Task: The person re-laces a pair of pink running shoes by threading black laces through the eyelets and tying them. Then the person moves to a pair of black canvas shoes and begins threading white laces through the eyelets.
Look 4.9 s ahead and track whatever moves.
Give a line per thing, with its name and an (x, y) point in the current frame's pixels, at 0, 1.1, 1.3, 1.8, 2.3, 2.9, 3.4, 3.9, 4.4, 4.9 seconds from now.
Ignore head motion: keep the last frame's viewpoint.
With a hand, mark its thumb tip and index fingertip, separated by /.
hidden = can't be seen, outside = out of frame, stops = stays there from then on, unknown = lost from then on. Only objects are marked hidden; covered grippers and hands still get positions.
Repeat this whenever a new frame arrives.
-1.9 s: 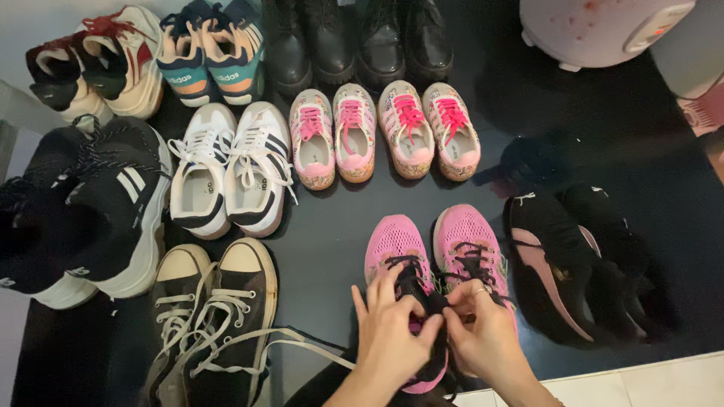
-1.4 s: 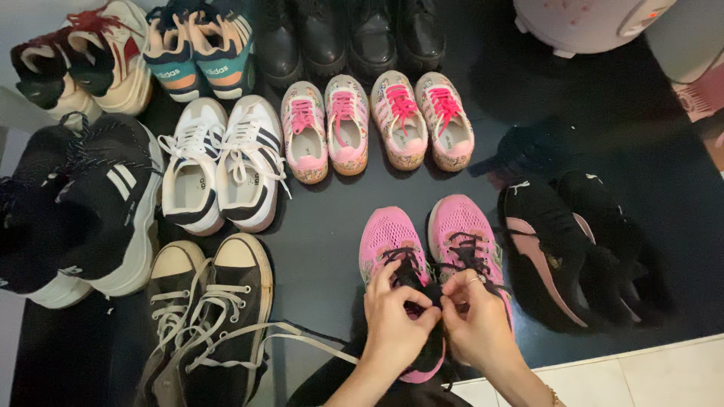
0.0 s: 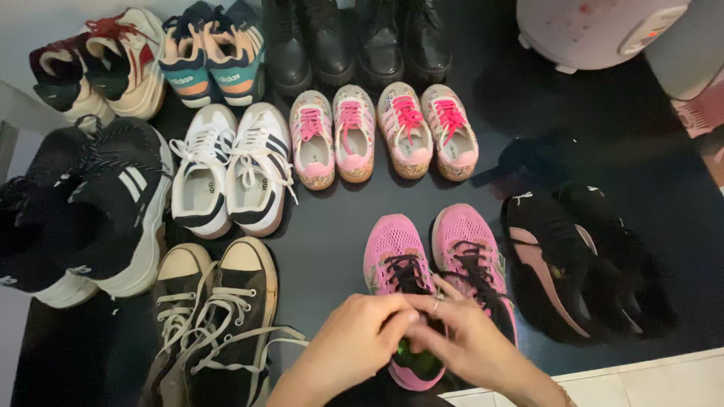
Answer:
black shoelace: (406, 278) (409, 289) (404, 271) (404, 275) (405, 275) (403, 276) (394, 278) (383, 287) (388, 281) (398, 274)
left hand: (408, 316)/(414, 315) (385, 293)/(394, 296) (407, 292)/(406, 292) (387, 311)/(381, 306) (382, 308)/(379, 303) (378, 303)/(382, 286) (374, 295)/(374, 291) (267, 284)/(259, 273) (347, 292)/(342, 287) (378, 312)/(371, 282)
right hand: (417, 326)/(406, 301) (431, 304)/(417, 270) (416, 306)/(402, 281) (411, 290)/(403, 286) (404, 303)/(408, 301) (404, 307)/(400, 299) (381, 328)/(404, 250) (383, 333)/(416, 236) (383, 330)/(419, 237) (407, 316)/(424, 261)

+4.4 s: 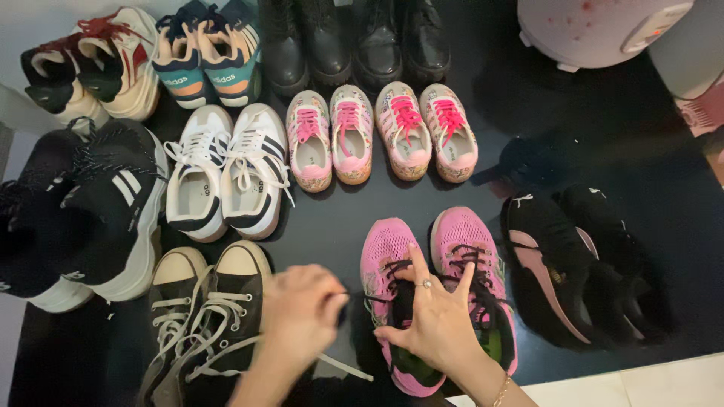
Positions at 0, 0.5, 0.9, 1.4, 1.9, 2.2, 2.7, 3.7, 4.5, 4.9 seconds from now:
black shoelace: (385, 287) (395, 280) (405, 273) (448, 253) (408, 268) (406, 272) (409, 259) (411, 265) (405, 264) (402, 270)
left hand: (342, 298)/(337, 293) (374, 319)/(368, 288) (408, 294)/(394, 298) (445, 271)/(447, 268) (379, 248)/(385, 263) (351, 239)/(360, 253) (435, 296)/(418, 313) (423, 311)/(424, 299) (410, 302)/(409, 306) (392, 309)/(388, 307)
right hand: (379, 337)/(417, 242) (404, 324)/(422, 267) (400, 316)/(407, 296) (458, 248)/(456, 254) (465, 285)/(453, 270) (469, 301)/(470, 295) (454, 279)/(443, 266) (434, 298)/(435, 297) (416, 316)/(427, 285) (424, 317)/(436, 281)

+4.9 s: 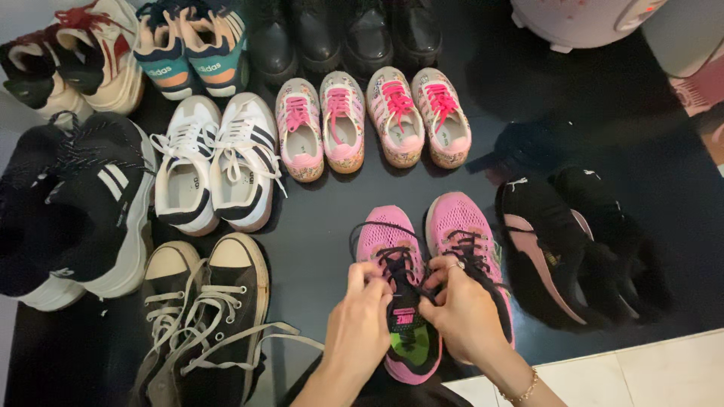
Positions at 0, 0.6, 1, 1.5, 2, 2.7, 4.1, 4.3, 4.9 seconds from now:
black shoelace: (397, 258) (394, 266) (404, 261) (394, 279) (396, 265) (391, 275) (391, 274) (391, 273) (395, 269)
left hand: (388, 297)/(384, 294) (381, 309)/(379, 293) (409, 301)/(406, 286) (349, 348)/(345, 329) (402, 309)/(395, 293) (374, 330)/(362, 327) (367, 307)/(368, 300) (367, 309)/(368, 301) (403, 301)/(406, 288)
right hand: (420, 304)/(432, 268) (421, 301)/(432, 262) (425, 297)/(439, 261) (429, 296)/(438, 268) (426, 292)/(434, 261) (426, 294)/(427, 273) (430, 369)/(420, 357) (406, 390)/(403, 376) (426, 314)/(419, 300)

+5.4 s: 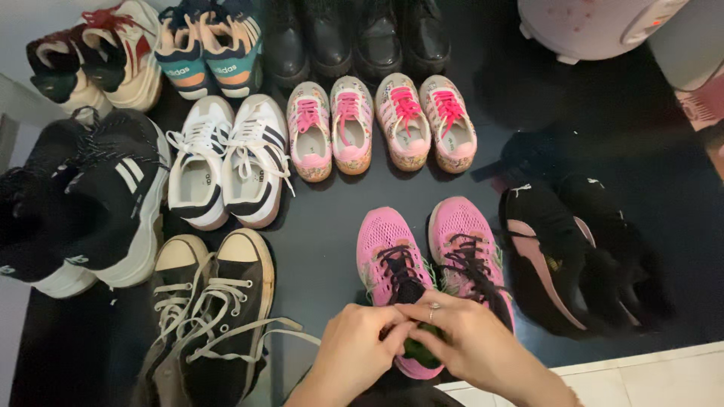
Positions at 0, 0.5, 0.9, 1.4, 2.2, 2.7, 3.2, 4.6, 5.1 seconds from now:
black shoelace: (399, 276) (396, 278) (397, 277) (398, 273) (399, 273) (402, 273) (393, 266) (384, 280) (391, 274)
left hand: (407, 324)/(402, 326) (398, 321)/(390, 326) (397, 321)/(386, 310) (386, 315)/(386, 307) (386, 316)/(381, 309) (380, 310)/(376, 300) (373, 295)/(372, 292) (270, 314)/(271, 311) (374, 304)/(369, 302)
right hand: (420, 336)/(405, 304) (433, 338)/(434, 337) (427, 332)/(423, 326) (406, 309)/(403, 300) (402, 307)/(408, 307) (396, 304)/(396, 304) (376, 323)/(389, 269) (380, 340)/(422, 234) (380, 341)/(418, 239)

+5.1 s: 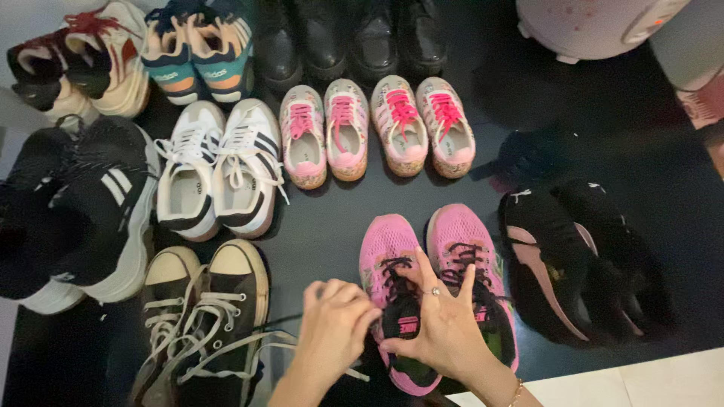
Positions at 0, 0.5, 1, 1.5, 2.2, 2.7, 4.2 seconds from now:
left hand: (376, 314)/(371, 311) (394, 315)/(370, 280) (392, 319)/(377, 298) (415, 325)/(412, 318) (393, 331)/(392, 294) (412, 333)/(400, 318) (426, 314)/(423, 315)
right hand: (383, 351)/(421, 246) (390, 353)/(404, 352) (443, 329)/(442, 335) (445, 332)/(448, 334) (452, 329)/(453, 327) (440, 338)/(434, 327) (442, 308)/(440, 304)

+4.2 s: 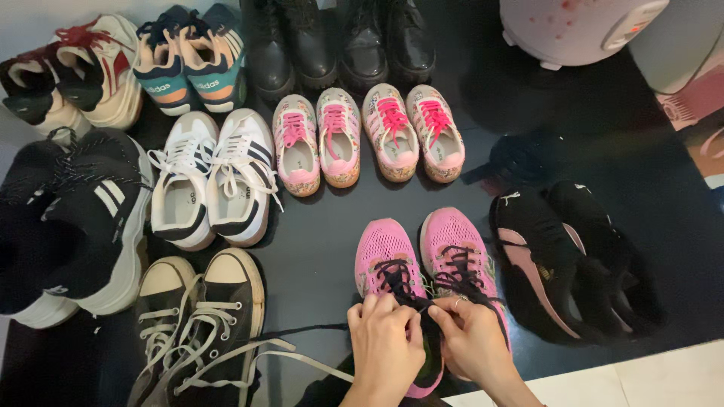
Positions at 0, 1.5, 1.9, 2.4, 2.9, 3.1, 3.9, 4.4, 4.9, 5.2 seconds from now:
left hand: (418, 319)/(414, 319) (389, 325)/(368, 286) (383, 323)/(368, 287) (381, 321)/(365, 318) (383, 324)/(362, 279) (378, 320)/(363, 279) (383, 316)/(373, 284) (385, 315)/(375, 269) (389, 315)/(371, 267) (385, 322)/(372, 270)
right hand: (434, 312)/(432, 308) (432, 319)/(432, 305) (485, 309)/(487, 288) (448, 318)/(446, 309) (425, 324)/(424, 281) (427, 325)/(422, 280) (417, 321)/(415, 308) (429, 288)/(425, 278) (417, 289)/(419, 276) (421, 280)/(416, 272)

